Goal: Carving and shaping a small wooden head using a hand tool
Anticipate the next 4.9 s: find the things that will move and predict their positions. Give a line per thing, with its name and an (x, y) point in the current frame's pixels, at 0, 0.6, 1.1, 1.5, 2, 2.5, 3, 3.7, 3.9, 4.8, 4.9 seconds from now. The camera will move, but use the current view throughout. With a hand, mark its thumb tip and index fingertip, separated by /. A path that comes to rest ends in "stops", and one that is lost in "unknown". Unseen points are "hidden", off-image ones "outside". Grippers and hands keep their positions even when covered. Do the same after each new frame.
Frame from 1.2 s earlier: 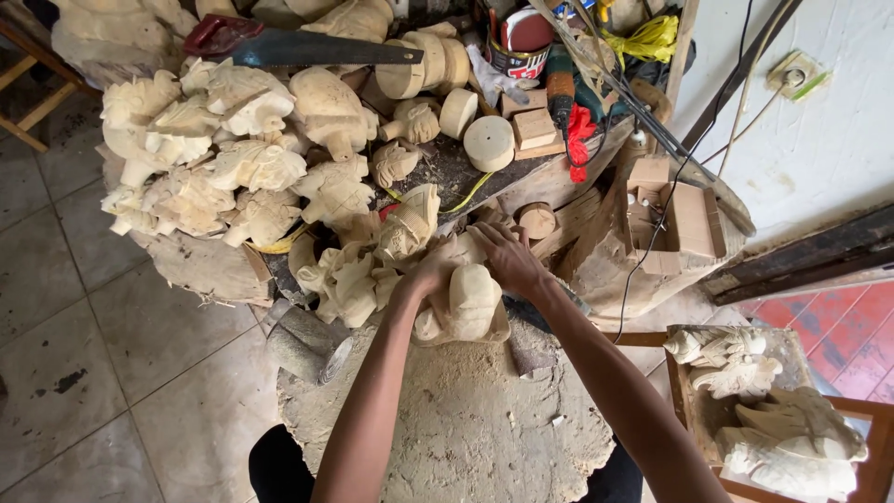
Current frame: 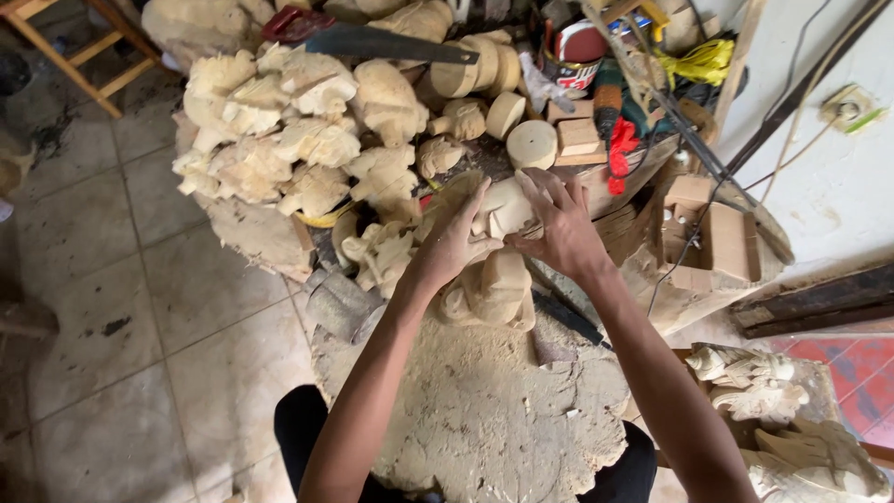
small carved wooden head: (504, 210) (399, 262) (385, 338) (384, 359) (361, 372) stops
rounded wooden bust carving: (494, 291) (494, 291) (494, 291) (494, 291) (494, 291) (494, 291) (508, 288) (509, 294) (512, 304) (506, 278) (507, 284)
dark corded rotary carving tool: (567, 319) (567, 319) (567, 319) (567, 319) (567, 319) (567, 319) (551, 312) (570, 277) (562, 275) stops
left hand: (505, 247)/(491, 173) (416, 299)/(383, 235) (402, 371)/(366, 321) (406, 389)/(367, 349) (375, 406)/(345, 357) (466, 375)/(449, 325) (528, 305)/(496, 252) (517, 295)/(496, 255) (524, 285)/(504, 261) (522, 278)/(496, 221) (520, 276)/(493, 220)
right hand: (514, 242)/(517, 177) (423, 287)/(409, 232) (407, 363)/(387, 315) (397, 386)/(388, 338) (375, 395)/(363, 347) (527, 337)/(546, 345) (559, 325)/(564, 316) (573, 303)/(571, 266) (569, 302)/(566, 271) (563, 295)/(565, 262) (564, 291)/(565, 263)

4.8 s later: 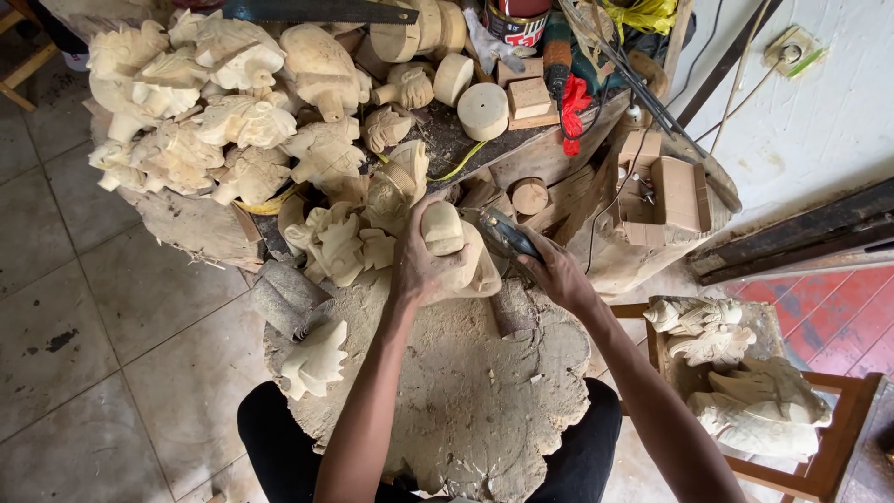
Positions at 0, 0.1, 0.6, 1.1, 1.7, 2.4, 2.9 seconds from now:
rounded wooden bust carving: (458, 251) (460, 257) (455, 248) (453, 247) (454, 243) (461, 234) (467, 228)
dark corded rotary carving tool: (515, 239) (516, 236) (503, 229) (503, 239) (506, 241) (481, 253) (484, 250)
left hand: (472, 250)/(441, 193) (470, 248)/(438, 192) (474, 250)/(439, 199) (478, 251)/(440, 198) (462, 247)/(398, 240) (447, 285)/(420, 234) (472, 260)/(436, 212)
right hand: (518, 263)/(519, 230) (519, 259)/(519, 230) (505, 246)/(497, 223) (506, 254)/(498, 235) (510, 261)/(502, 232) (484, 269)/(477, 243) (491, 263)/(480, 228)

